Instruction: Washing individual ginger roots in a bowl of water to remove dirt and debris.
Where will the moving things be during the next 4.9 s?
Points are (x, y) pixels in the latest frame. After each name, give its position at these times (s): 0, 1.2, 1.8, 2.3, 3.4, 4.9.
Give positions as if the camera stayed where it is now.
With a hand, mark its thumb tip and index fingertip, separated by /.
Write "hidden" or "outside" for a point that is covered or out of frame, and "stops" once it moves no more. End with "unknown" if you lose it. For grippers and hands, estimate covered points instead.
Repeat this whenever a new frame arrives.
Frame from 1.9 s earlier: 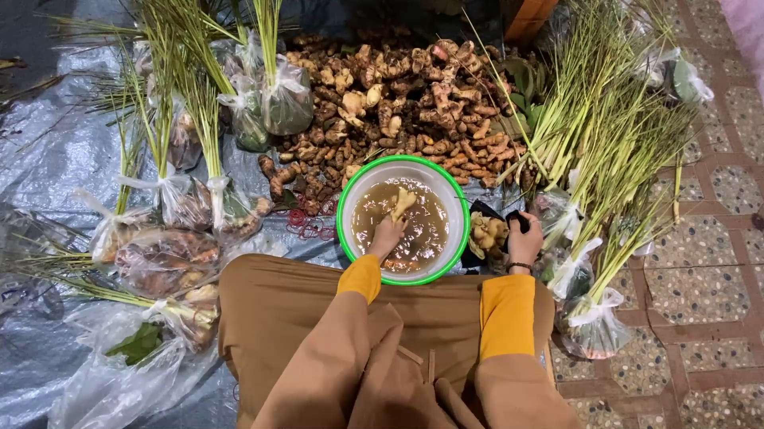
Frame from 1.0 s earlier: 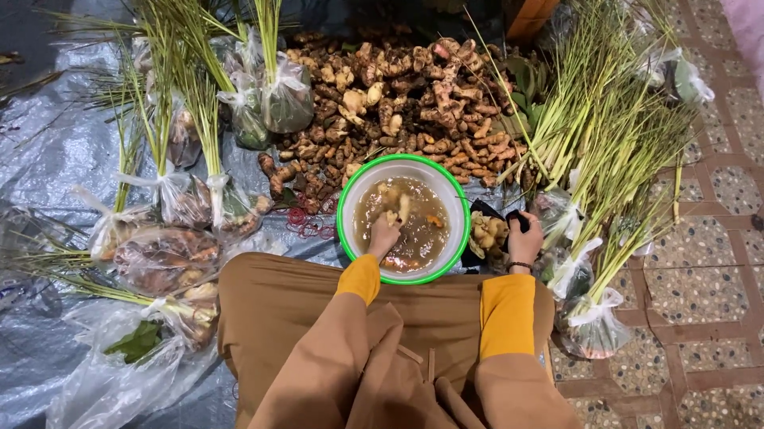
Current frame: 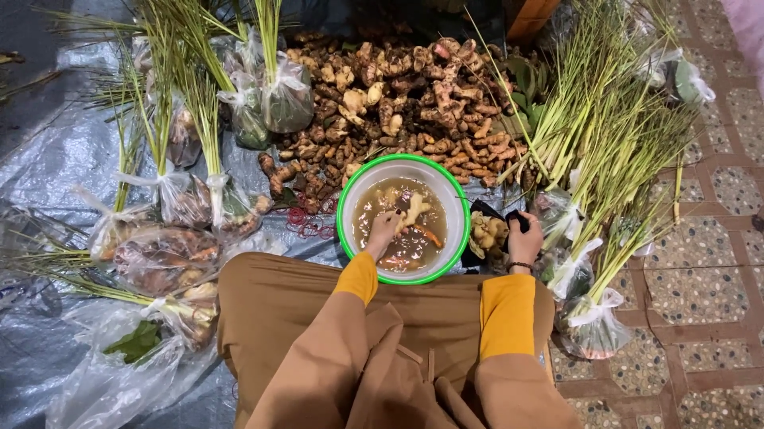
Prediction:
pale ginger root: (412, 211) (411, 222) (402, 225) (400, 236) (406, 222) (405, 182)
left hand: (397, 211)/(401, 211) (415, 238)/(406, 230) (411, 233)/(405, 230) (400, 222)/(405, 231) (404, 239)/(401, 213) (410, 205)/(403, 181)

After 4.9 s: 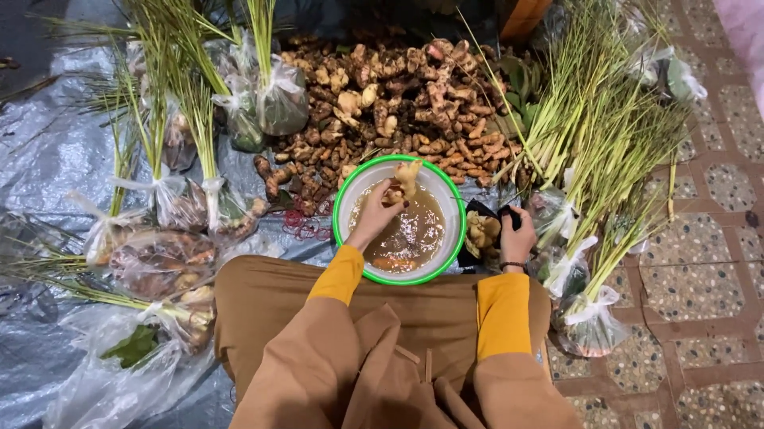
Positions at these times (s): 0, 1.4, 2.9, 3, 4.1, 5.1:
pale ginger root: (403, 182) (381, 222) (379, 235) (382, 232) (404, 246) (397, 242)
black scrubbing cloth: (509, 217) (477, 223) (413, 237) (416, 236) (426, 239) (416, 241)
left hand: (409, 205)/(401, 182) (386, 220)/(383, 218) (384, 230)/(380, 224) (383, 228)/(380, 223) (401, 249)/(406, 238) (400, 243)/(403, 233)
right hand: (508, 211)/(511, 206) (490, 207)/(489, 203) (416, 221)/(419, 219) (423, 219)/(423, 219) (418, 226)/(425, 221) (411, 230)/(408, 218)

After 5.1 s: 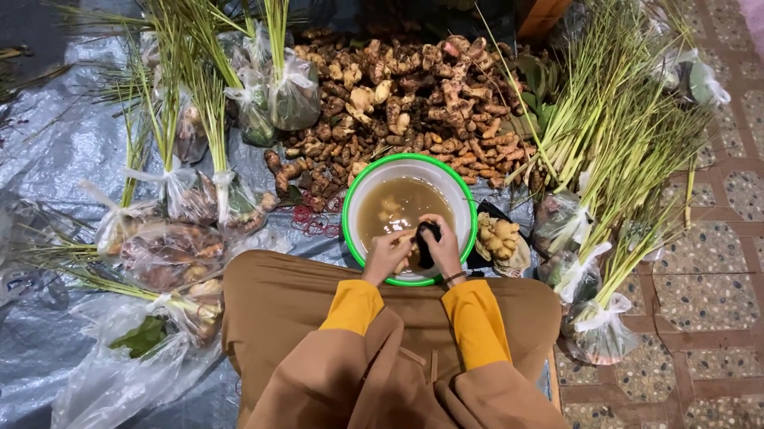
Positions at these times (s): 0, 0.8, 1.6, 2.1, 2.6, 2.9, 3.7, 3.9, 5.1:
right hand: (422, 230)/(420, 217) (430, 223)/(425, 218) (425, 223)/(424, 219) (433, 219)/(426, 224) (428, 223)/(421, 223) (430, 232)/(426, 222) (433, 219)/(424, 211) (418, 232)/(418, 206) (439, 213)/(418, 213)

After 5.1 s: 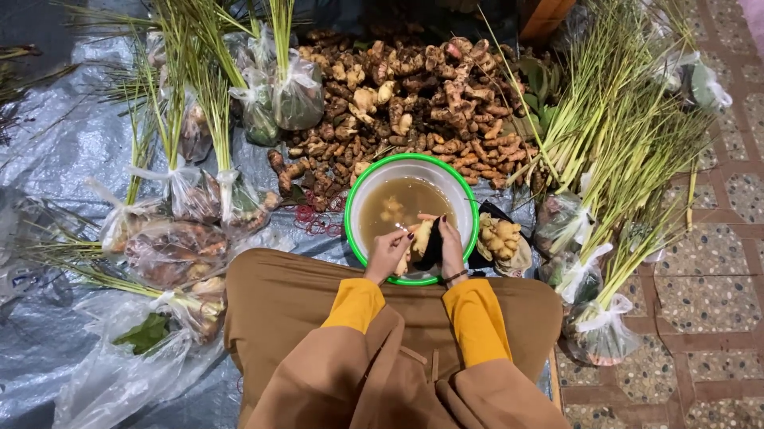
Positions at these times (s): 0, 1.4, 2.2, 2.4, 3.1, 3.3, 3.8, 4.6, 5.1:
left hand: (409, 238)/(415, 239) (417, 247)/(417, 229) (416, 248)/(419, 233) (411, 243)/(414, 230) (413, 247)/(416, 234) stops
right hand: (441, 213)/(419, 212) (433, 218)/(436, 220) (437, 219)/(438, 219) (415, 231)/(421, 226) (425, 219)/(430, 224) (418, 230)/(425, 232) (443, 217)/(447, 221) (417, 236)/(424, 232) (436, 221)/(443, 225)

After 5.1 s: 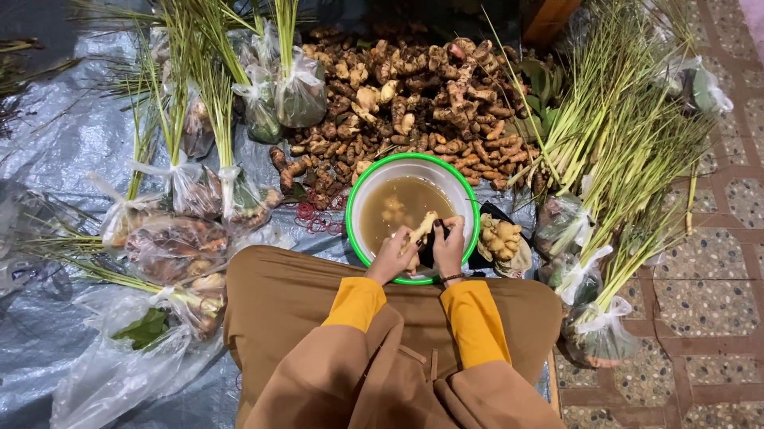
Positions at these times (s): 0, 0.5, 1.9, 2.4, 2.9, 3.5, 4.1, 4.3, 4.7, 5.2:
black scrubbing cloth: (430, 247) (432, 245) (436, 236) (434, 237) (433, 238) (447, 236) (433, 218) (427, 218) (425, 223) (436, 232)
left hand: (418, 248)/(418, 237) (419, 252)/(420, 241) (416, 246)/(415, 214) (422, 251)/(419, 222) (419, 246)/(417, 223) (422, 252)/(421, 225) (420, 249)/(415, 221) (420, 249)/(411, 216) (417, 246)/(407, 216) (419, 250)/(414, 217)
right hand: (437, 221)/(444, 225) (435, 222)/(441, 223) (438, 217)/(445, 220) (429, 225)/(433, 210) (431, 227)/(430, 202) (470, 218)/(466, 211) (426, 226)/(424, 226) (421, 228)/(414, 229) (417, 227)/(422, 208) (442, 218)/(442, 210)

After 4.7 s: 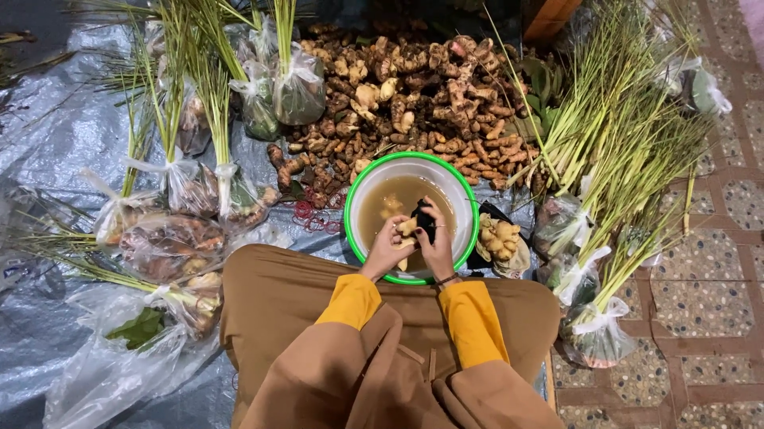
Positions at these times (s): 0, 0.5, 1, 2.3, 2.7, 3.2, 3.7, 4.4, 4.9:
black scrubbing cloth: (425, 223) (435, 232) (418, 226) (427, 233) (440, 233) (432, 229) (430, 231) (431, 233) (438, 233)
left hand: (416, 246)/(406, 216) (418, 249)/(414, 217) (414, 242)/(407, 217) (414, 238)/(413, 223) (415, 238)/(417, 225) stops
right hand: (417, 226)/(422, 208) (442, 218)/(441, 210) (406, 233)/(410, 207) (422, 226)/(418, 217) (447, 220)/(442, 217) (431, 223)/(429, 215) (424, 222)/(428, 217) (421, 226)/(426, 215) (443, 218)/(436, 224)

